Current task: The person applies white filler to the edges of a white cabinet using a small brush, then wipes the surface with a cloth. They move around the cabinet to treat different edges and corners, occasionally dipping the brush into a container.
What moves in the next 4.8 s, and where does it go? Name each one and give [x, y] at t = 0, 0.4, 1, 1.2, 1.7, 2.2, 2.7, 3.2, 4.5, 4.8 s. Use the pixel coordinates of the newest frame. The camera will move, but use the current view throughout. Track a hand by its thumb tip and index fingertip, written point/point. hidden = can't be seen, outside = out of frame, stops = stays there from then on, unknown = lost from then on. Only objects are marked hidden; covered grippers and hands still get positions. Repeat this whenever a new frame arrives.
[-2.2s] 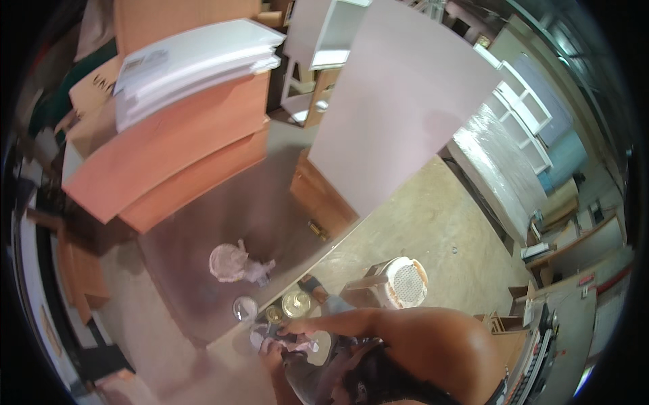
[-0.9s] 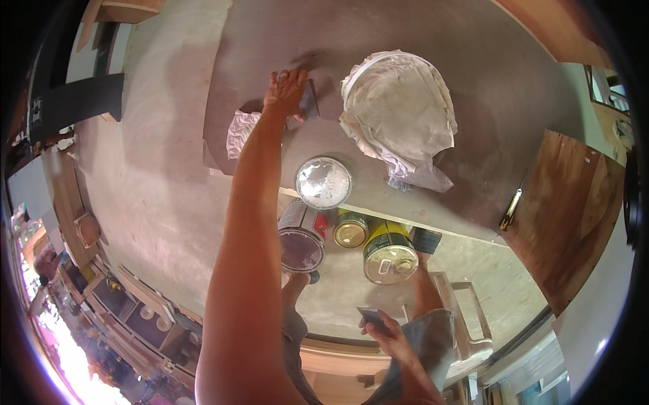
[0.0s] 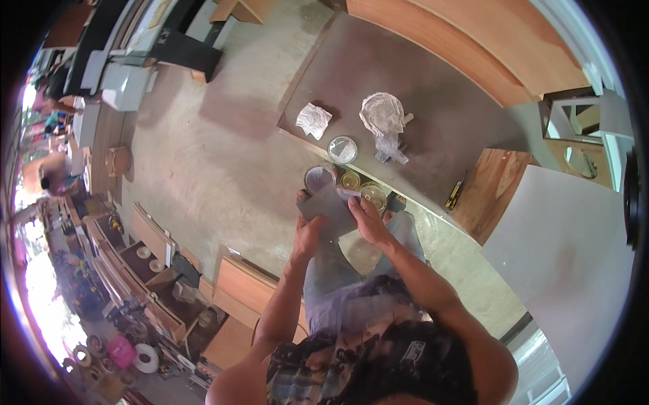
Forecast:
wide metal scraper blade: [329, 213] [264, 277] [185, 313] [182, 311] [171, 314] [173, 313] [179, 310] [179, 307] [194, 304] [202, 297]
small black-handled putty knife: [350, 196] [310, 243] [196, 309] [187, 301] [173, 296] [176, 302] [177, 303] hidden [204, 282] [198, 267]
left hand: [324, 216]/[327, 207] [277, 262]/[264, 242] [184, 319]/[168, 303] [178, 316]/[163, 304] [171, 317]/[160, 303] [171, 312]/[165, 304] [175, 315]/[163, 303] [172, 317]/[159, 306] [202, 303]/[189, 289] [205, 299]/[190, 286]
right hand: [350, 200]/[343, 196] [300, 253]/[305, 234] [188, 317]/[189, 294] [183, 311]/[185, 289] [171, 307]/[178, 291] [172, 310]/[184, 299] [175, 309]/[172, 293] [177, 313]/[181, 298] [204, 285]/[186, 268] [204, 277]/[184, 259]

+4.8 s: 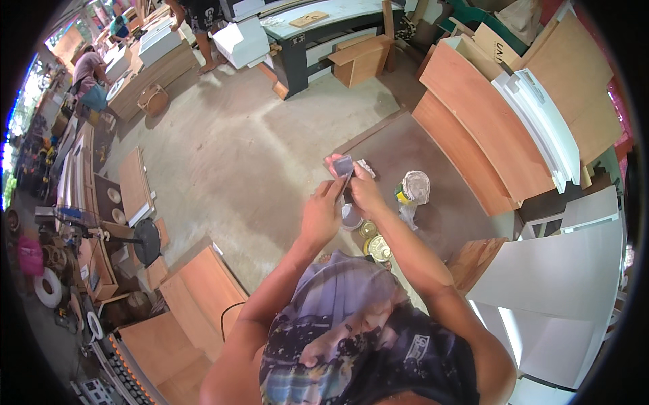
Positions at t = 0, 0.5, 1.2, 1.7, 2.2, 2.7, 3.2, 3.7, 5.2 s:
wide metal scraper blade: [343, 188] [314, 163] [308, 166] [312, 168] [304, 166] [348, 186] [384, 253] [404, 270] [412, 241]
small black-handled putty knife: [345, 169] [346, 162] [358, 163] [367, 164] [360, 164] [401, 222] [436, 270] [446, 268] hidden
left hand: [329, 198]/[339, 174] [332, 183]/[342, 160] [337, 196]/[331, 164] [342, 175]/[331, 161] [326, 172]/[318, 158] [379, 198]/[386, 188] [414, 246]/[411, 236] [438, 260]/[434, 254] [334, 234]/[327, 237]
right hand: [340, 181]/[332, 158] [344, 171]/[337, 160] [360, 167]/[356, 156] [361, 170]/[367, 162] [356, 169]/[357, 166] [403, 213]/[394, 208] [442, 262]/[441, 261] [454, 263]/[446, 263] [365, 190]/[365, 192]

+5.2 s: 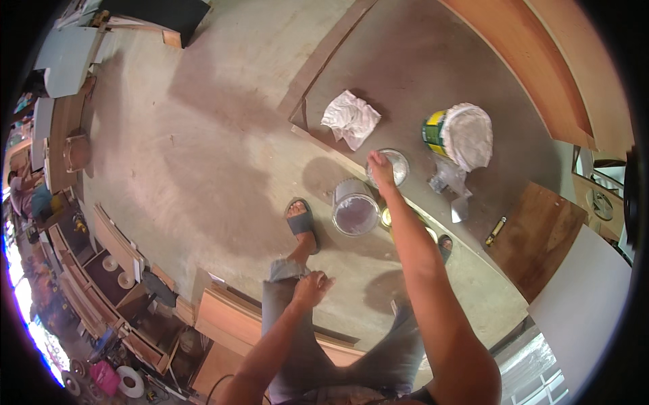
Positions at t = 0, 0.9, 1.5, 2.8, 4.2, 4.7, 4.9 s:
white cloth rag: [351, 118] [431, 292] [452, 273] [452, 281] [535, 360] hidden hidden
round metal paint can lid: [389, 167] [385, 168] [403, 159] [362, 220] [408, 293] stops
left hand: [336, 282]/[326, 284] [372, 159]/[361, 153] [377, 162]/[373, 152] [375, 221]/[362, 206] [535, 375]/[548, 365] unknown
right hand: [367, 156]/[369, 155] [441, 296]/[439, 286] [456, 286]/[452, 278] [457, 288]/[453, 279] [493, 353]/[492, 348] [500, 340]/[501, 337] [499, 341]/[498, 339]

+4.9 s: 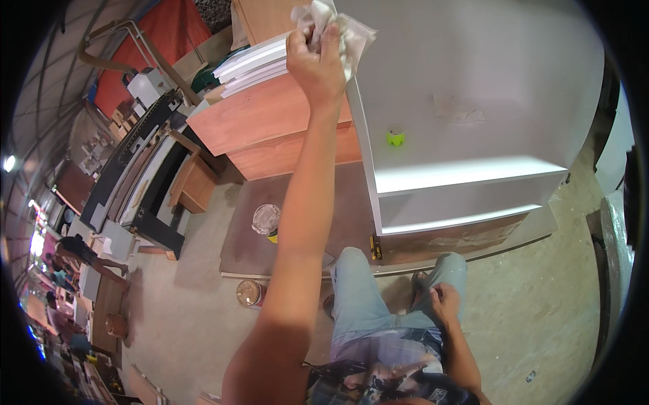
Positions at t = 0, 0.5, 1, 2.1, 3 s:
white cloth rag: [337, 32] [351, 93] [353, 93] [329, 10] [333, 24]
left hand: [333, 31]/[320, 34] [349, 99]/[336, 94] [348, 98]/[341, 93] [319, 10]/[313, 18] [321, 17]/[314, 20]
right hand: [432, 291]/[435, 291] [421, 285]/[424, 285] [423, 284]/[426, 284] [418, 282]/[422, 281] [418, 282]/[422, 282]

